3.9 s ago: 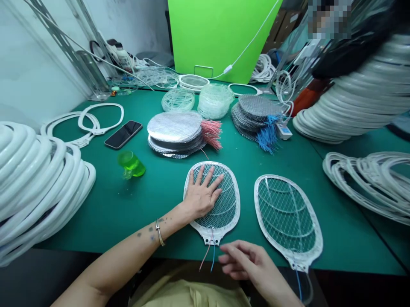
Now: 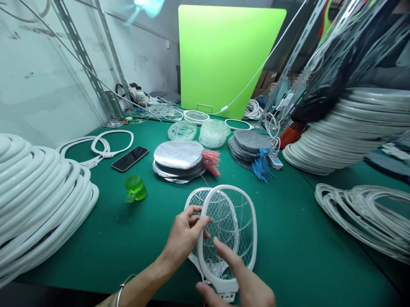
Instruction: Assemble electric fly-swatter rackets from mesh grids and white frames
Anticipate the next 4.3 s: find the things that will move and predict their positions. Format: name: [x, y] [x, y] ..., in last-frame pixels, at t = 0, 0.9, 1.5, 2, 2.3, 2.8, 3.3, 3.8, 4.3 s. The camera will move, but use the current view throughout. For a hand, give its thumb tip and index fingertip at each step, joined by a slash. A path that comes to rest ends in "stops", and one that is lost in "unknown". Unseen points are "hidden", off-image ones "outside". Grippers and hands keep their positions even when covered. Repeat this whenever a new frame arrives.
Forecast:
white racket frame with mesh: [227, 235] [211, 224] stops
translucent green plastic tool: [135, 188] [135, 188] [135, 188] [135, 188] [135, 188] [135, 188] [135, 188] [135, 188] [165, 210]
left hand: [211, 214]/[209, 212] [188, 204]/[188, 206] [187, 206]/[184, 212] [185, 211]/[182, 218] [184, 212]/[181, 219] [185, 210]/[185, 208] [187, 214]/[194, 198] [187, 211]/[184, 189] [173, 220]/[169, 196]
right hand: [222, 266]/[230, 235] [239, 225]/[239, 227] [238, 228]/[239, 235] [239, 231]/[238, 238] [239, 231]/[238, 239] [235, 235]/[235, 214] [214, 259]/[230, 211] [213, 261]/[230, 212] [213, 264]/[230, 211]

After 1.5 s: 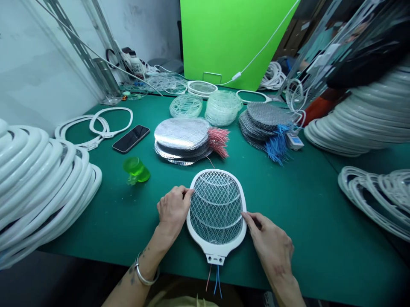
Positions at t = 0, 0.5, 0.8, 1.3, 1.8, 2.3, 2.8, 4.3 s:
translucent green plastic tool: [136, 171] [136, 171] [136, 171] [136, 171] [136, 171] [136, 171] [167, 194] [216, 159]
left hand: [191, 190]/[189, 194] [189, 194]/[186, 201] [188, 195]/[186, 201] [189, 193]/[189, 191] [191, 197]/[199, 181] [191, 196]/[187, 173] [175, 205]/[170, 182] [220, 169]/[225, 149]
right hand: [246, 213]/[246, 219] [247, 217]/[245, 222] [246, 216]/[245, 223] [242, 219]/[244, 198] [219, 240]/[238, 196] [218, 243]/[237, 196] [218, 245]/[238, 195] [218, 248]/[235, 196]

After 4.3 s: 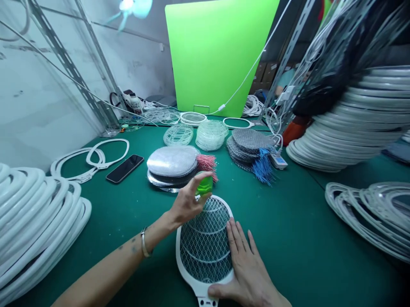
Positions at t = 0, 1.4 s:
translucent green plastic tool: [204, 185] [234, 247]
left hand: [208, 195]/[210, 176] [248, 280]/[254, 248]
right hand: [210, 288]/[227, 223] [240, 237]/[228, 218]

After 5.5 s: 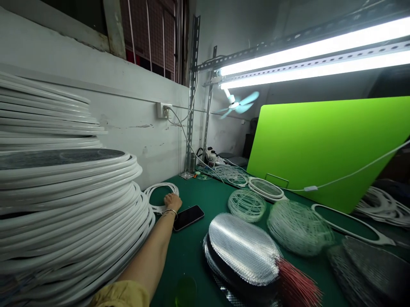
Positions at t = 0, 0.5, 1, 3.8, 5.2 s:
white oval racket frame: [160, 197] [185, 193] [275, 285] outside outside
white oval racket frame: [161, 194] [187, 190] [263, 251] outside outside
left hand: [180, 198]/[175, 195] [195, 192]/[192, 188] outside unknown

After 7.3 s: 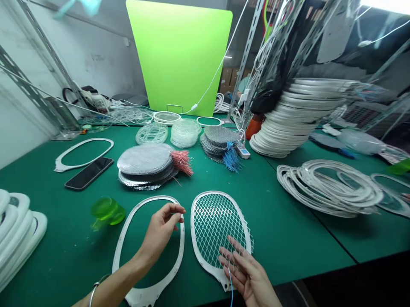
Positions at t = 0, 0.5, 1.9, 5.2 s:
diamond wire mesh with blue wire: [223, 232] [220, 229] stops
left hand: [182, 211]/[184, 211] [208, 231]/[213, 221] [214, 296]/[230, 286] [210, 187]/[211, 189]
right hand: [233, 243]/[231, 239] [229, 241]/[228, 240] [224, 266]/[212, 225] [234, 257]/[235, 266]

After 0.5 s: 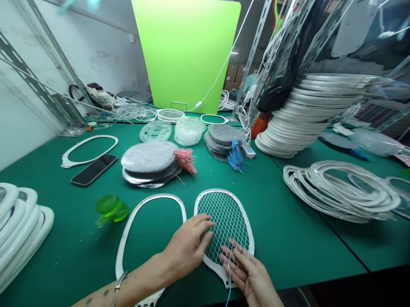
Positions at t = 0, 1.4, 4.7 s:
left hand: [212, 232]/[216, 221] [217, 298]/[233, 289] [214, 187]/[215, 188]
right hand: [232, 243]/[231, 241] [226, 268]/[215, 225] [238, 259]/[238, 269]

